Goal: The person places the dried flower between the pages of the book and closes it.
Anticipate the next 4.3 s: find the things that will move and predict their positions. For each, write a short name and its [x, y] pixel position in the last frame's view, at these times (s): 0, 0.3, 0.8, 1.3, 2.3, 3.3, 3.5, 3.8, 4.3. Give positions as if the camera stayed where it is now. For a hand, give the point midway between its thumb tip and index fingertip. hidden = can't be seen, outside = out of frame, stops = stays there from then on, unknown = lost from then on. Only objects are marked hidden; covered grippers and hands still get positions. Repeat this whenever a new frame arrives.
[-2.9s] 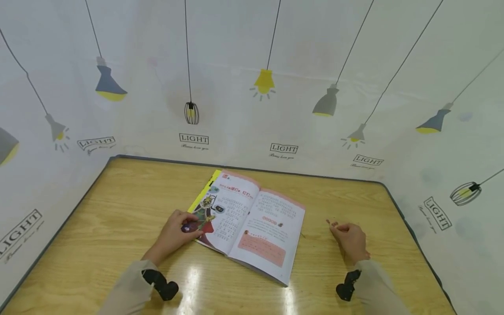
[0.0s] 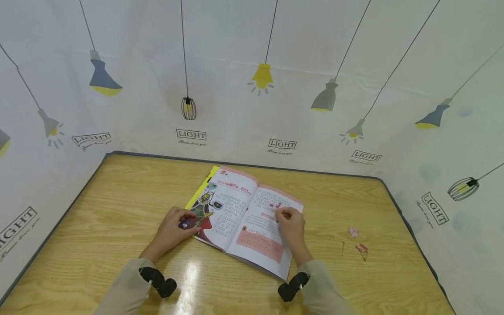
two-bud dried flower sprig: [276, 207] [265, 205] [255, 208] stops
right hand: [277, 208] [266, 207] [257, 208] [252, 210] [280, 209] [295, 201] [296, 201] [297, 197] [299, 193]

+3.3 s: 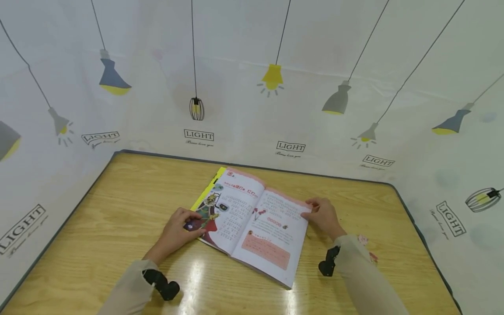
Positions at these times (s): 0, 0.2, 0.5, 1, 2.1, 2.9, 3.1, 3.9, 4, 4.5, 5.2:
left hand: [207, 221] [207, 221] [207, 221] [207, 221] [208, 213] [256, 209] [245, 209] [218, 206] [214, 207] [206, 209] [205, 213]
right hand: [302, 205] [303, 205] [304, 201] [306, 197] [289, 165] [271, 156] [268, 155] [286, 162] [296, 166] [335, 197] [359, 229]

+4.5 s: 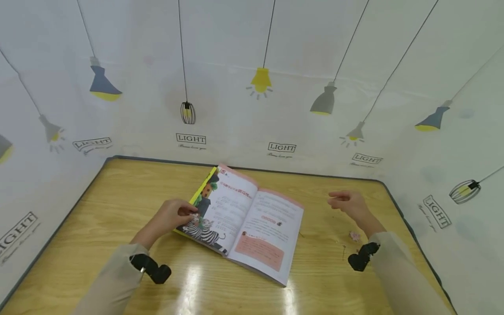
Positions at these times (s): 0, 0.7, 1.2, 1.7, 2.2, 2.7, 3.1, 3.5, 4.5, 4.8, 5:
pale pink dried flower: [354, 236] [354, 236] [355, 236] [355, 236] [355, 236] [356, 227] [342, 216] [310, 209] [256, 212] [252, 215] [251, 215]
right hand: [325, 195] [350, 225] [355, 233] [352, 232] [350, 232] [353, 222] [339, 213] [309, 206] [258, 209] [254, 211] [253, 213]

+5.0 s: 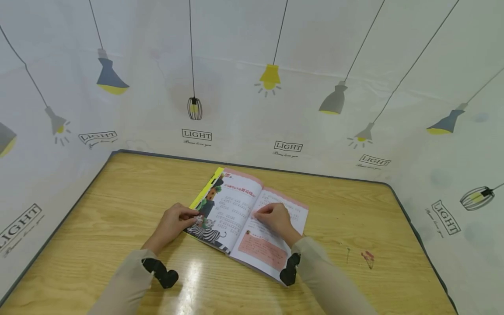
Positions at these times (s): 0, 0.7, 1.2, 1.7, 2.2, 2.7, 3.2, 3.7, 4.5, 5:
left hand: [201, 213] [201, 213] [201, 213] [201, 213] [201, 214] [201, 214] [200, 213] [201, 213] [201, 211] [212, 196]
right hand: [257, 212] [257, 212] [263, 211] [288, 207] [296, 202] [296, 203] [299, 199] [301, 195] [289, 169] [274, 160]

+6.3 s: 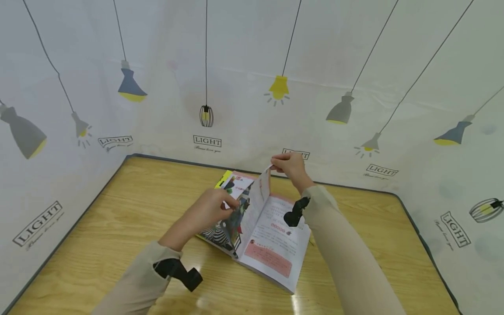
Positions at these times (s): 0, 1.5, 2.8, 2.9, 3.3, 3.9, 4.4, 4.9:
left hand: [238, 207] [208, 207] [210, 215] stops
right hand: [272, 159] [339, 195] [378, 264] [376, 265] stops

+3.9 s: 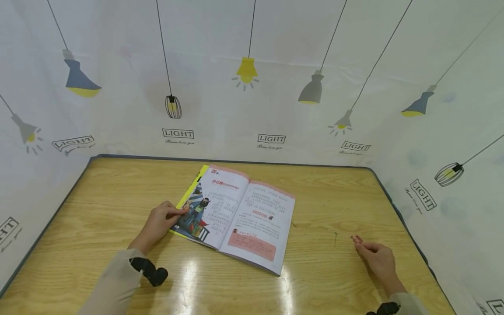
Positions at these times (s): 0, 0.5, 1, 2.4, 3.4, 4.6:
dark pink dried flower cluster: [357, 240] [356, 240] [351, 238] [297, 214] [254, 201] [244, 206]
right hand: [353, 242] [354, 241] [352, 241] [304, 217] [261, 205] [250, 208]

